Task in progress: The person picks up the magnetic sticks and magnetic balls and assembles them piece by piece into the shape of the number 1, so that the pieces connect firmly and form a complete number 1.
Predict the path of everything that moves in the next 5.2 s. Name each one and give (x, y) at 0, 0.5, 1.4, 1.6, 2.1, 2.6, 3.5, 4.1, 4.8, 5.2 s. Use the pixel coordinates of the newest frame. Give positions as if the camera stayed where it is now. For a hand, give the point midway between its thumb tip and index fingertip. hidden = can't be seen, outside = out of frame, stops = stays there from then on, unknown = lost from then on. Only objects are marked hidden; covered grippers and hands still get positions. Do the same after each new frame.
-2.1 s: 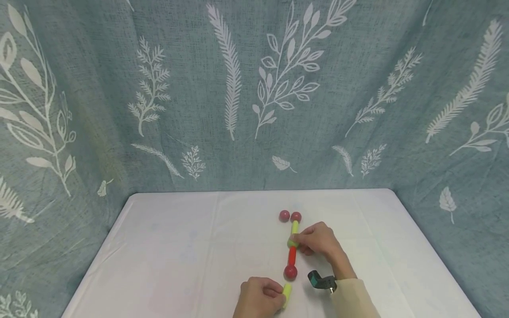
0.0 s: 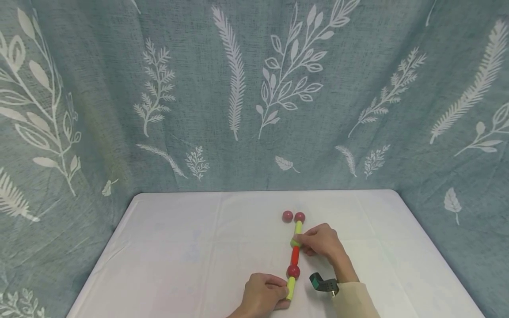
red magnetic ball: (288, 216) (288, 216) (288, 216) (288, 216) (288, 216) (287, 218) (279, 258) (281, 294) (287, 297) (288, 298)
left hand: (276, 282) (279, 284) (264, 215) (269, 213) (276, 210) (280, 215) (271, 252) (274, 286) (278, 290) (280, 289)
right hand: (287, 239) (287, 239) (288, 236) (288, 235) (288, 234) (288, 234) (287, 233) (290, 235) (289, 270) (283, 274)

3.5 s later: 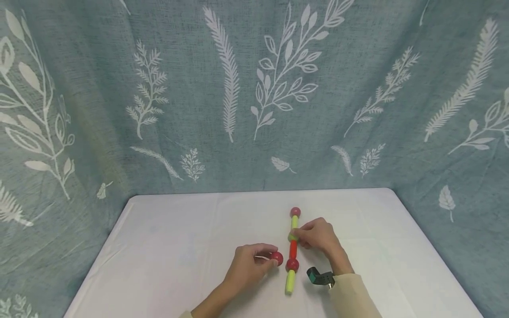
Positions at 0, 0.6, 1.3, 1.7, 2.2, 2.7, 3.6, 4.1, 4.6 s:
chain of magnetic balls and sticks: (293, 238) (293, 238) (293, 238) (293, 238) (291, 238) (287, 237) (284, 237) (283, 236) (278, 234)
yellow-green magnetic stick: (290, 282) (290, 282) (290, 282) (288, 281) (288, 280) (286, 281) (285, 281) (284, 279) (278, 277)
red magnetic ball: (277, 259) (279, 295) (285, 298) (287, 299) (287, 300) (286, 300) (286, 300) (285, 297) (279, 295)
left hand: (268, 254) (272, 287) (276, 291) (278, 290) (277, 291) (277, 289) (276, 288) (275, 285) (269, 283)
right hand: (284, 233) (287, 235) (286, 271) (281, 275) (281, 269) (277, 268) (276, 267) (274, 264) (269, 261)

